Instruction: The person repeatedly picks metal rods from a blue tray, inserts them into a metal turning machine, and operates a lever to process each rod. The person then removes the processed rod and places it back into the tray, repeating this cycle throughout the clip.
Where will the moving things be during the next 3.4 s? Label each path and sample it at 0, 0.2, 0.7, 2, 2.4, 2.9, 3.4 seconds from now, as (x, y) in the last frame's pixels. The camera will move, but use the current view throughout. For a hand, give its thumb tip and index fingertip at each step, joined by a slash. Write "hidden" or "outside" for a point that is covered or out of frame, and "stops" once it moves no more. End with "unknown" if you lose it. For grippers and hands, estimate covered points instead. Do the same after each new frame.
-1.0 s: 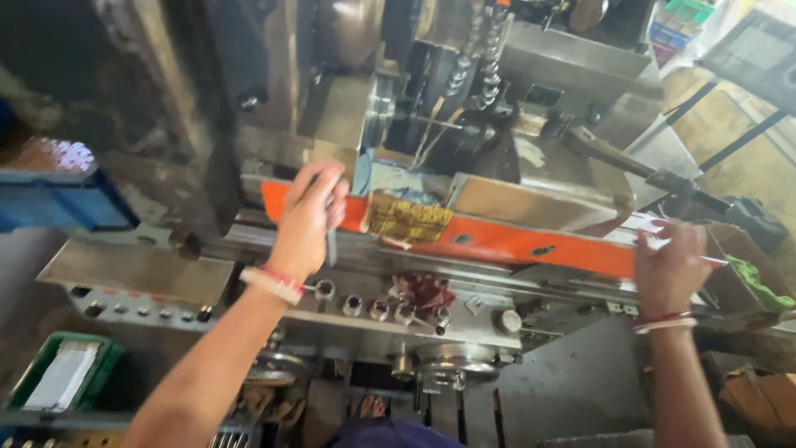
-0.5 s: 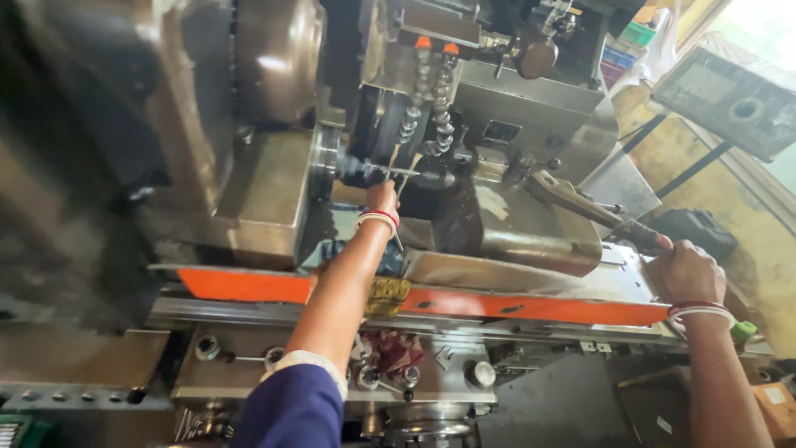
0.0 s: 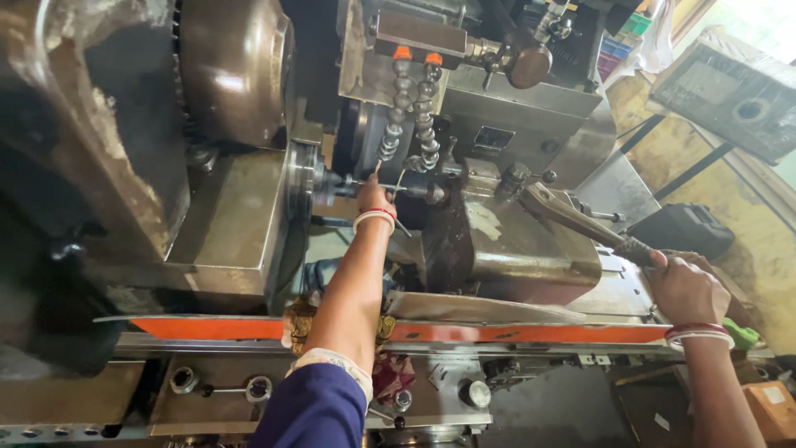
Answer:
plain metal rod: (397, 223) (394, 226) (388, 217) (376, 196) (383, 187) stops
metal rod with clamp collar: (386, 187) (386, 187) (382, 187) (355, 200) (362, 198) (365, 191) (364, 223)
long metal lever: (591, 227) (591, 227) (593, 230) (597, 226) (594, 228) (599, 230) (604, 235)
left hand: (371, 167)/(377, 174) (367, 170)/(374, 181) (359, 168)/(376, 175) (355, 181)/(359, 181) (354, 178)/(356, 175) (351, 177)/(354, 175) (377, 205)/(375, 188)
right hand: (653, 254)/(666, 273) (656, 255)/(670, 277) (658, 256)/(675, 278) (668, 249)/(684, 268) (656, 261)/(675, 284) (646, 292)/(671, 270) (443, 412)/(446, 388)

